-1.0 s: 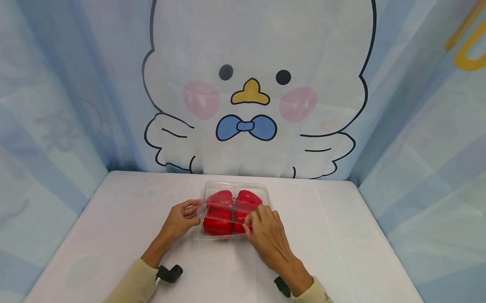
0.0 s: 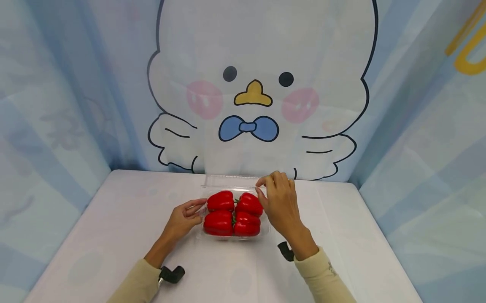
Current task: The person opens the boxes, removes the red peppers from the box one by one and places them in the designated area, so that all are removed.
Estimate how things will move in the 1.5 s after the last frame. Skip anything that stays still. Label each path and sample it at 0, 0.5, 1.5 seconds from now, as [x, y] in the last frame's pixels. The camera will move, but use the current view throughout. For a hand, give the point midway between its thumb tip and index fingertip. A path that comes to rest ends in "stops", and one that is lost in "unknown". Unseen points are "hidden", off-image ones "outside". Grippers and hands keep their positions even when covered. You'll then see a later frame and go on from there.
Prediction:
clear plastic box lid: [235, 182] [238, 172] [238, 162]
right hand: [260, 187] [277, 171] [270, 172]

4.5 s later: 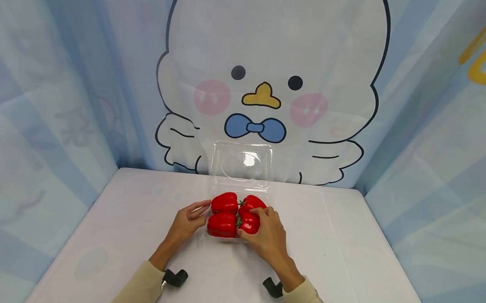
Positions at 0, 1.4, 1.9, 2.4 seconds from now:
red bell pepper: hidden [280, 203] [291, 200] [289, 202]

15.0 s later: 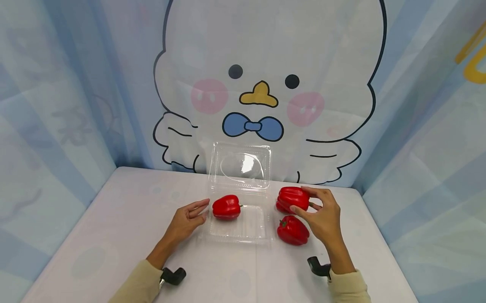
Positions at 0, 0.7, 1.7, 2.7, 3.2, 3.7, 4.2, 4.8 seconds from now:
red bell pepper: [293, 199] [318, 200] [325, 207] stops
right hand: [299, 196] [323, 197] [330, 202] [331, 194] [320, 187] [295, 189] [263, 198] [240, 206]

